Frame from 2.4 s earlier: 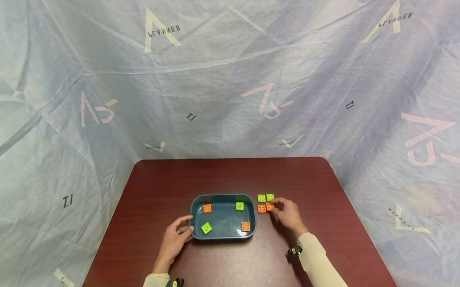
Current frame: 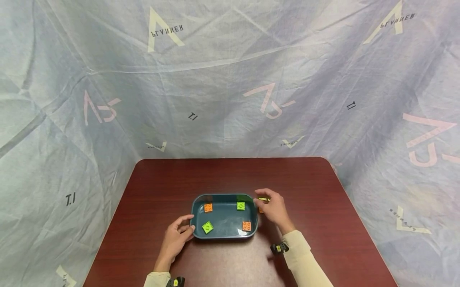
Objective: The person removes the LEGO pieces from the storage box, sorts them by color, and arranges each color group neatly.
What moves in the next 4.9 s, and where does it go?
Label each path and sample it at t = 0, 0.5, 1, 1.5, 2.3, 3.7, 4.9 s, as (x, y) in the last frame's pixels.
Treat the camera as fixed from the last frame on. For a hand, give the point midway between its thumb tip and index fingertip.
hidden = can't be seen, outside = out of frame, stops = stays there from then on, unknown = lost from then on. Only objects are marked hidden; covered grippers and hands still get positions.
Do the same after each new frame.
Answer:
lime green square LEGO piece: (208, 227) (208, 227) (208, 227) (208, 227) (208, 227) (207, 232) (215, 212)
right hand: (255, 197) (238, 200) (223, 207) (209, 216) (206, 224) (207, 232) (214, 213)

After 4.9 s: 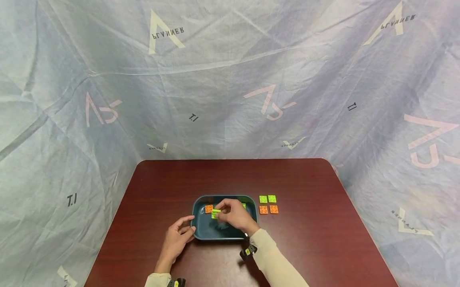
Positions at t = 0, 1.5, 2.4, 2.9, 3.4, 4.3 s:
lime green square LEGO piece: (216, 214) (257, 203) (281, 198) (281, 199) (280, 199) hidden
right hand: (215, 214) (257, 205) (283, 199) (283, 200) (283, 200) (274, 193)

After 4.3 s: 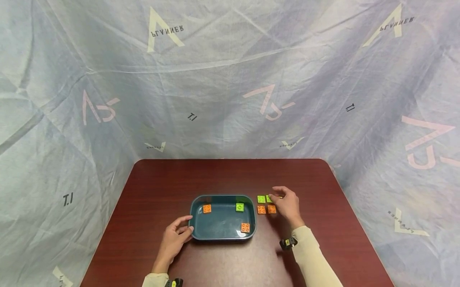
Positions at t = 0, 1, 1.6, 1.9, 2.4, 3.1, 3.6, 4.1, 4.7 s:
right hand: (273, 193) (251, 197) (239, 199) (231, 199) (217, 203) (207, 206) (205, 211) stops

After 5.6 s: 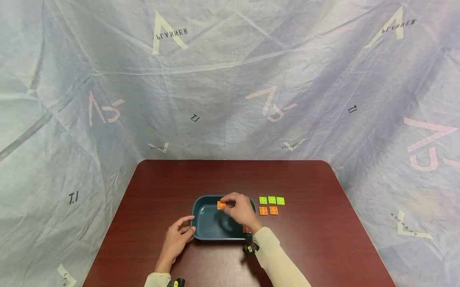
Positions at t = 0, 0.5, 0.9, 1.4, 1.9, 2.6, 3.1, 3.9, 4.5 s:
orange square LEGO piece: (221, 205) (233, 203) (241, 204) (255, 202) (268, 203) (282, 206) (285, 209) stops
right hand: (221, 205) (233, 204) (242, 204) (256, 202) (270, 203) (283, 206) (287, 209) (285, 211) (284, 205)

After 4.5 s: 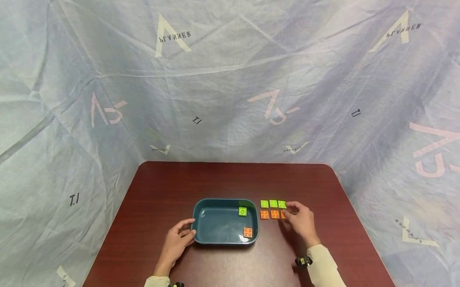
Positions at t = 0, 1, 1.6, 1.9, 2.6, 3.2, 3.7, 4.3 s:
orange square LEGO piece: (248, 233) (248, 233) (248, 233) (248, 233) (248, 233) (244, 240) (242, 240) (240, 237)
right hand: (286, 209) (255, 211) (247, 216) (244, 219) (241, 228) (240, 238) (242, 240) (238, 236)

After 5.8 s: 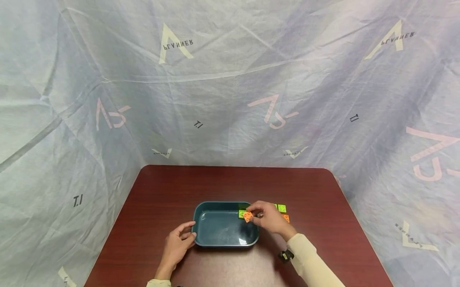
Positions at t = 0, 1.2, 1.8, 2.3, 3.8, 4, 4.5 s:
orange square LEGO piece: (248, 216) (278, 207) (293, 209) (295, 214) (294, 218) (294, 218) hidden
right hand: (248, 216) (280, 207) (296, 210) (299, 214) (298, 217) (298, 214) (287, 207)

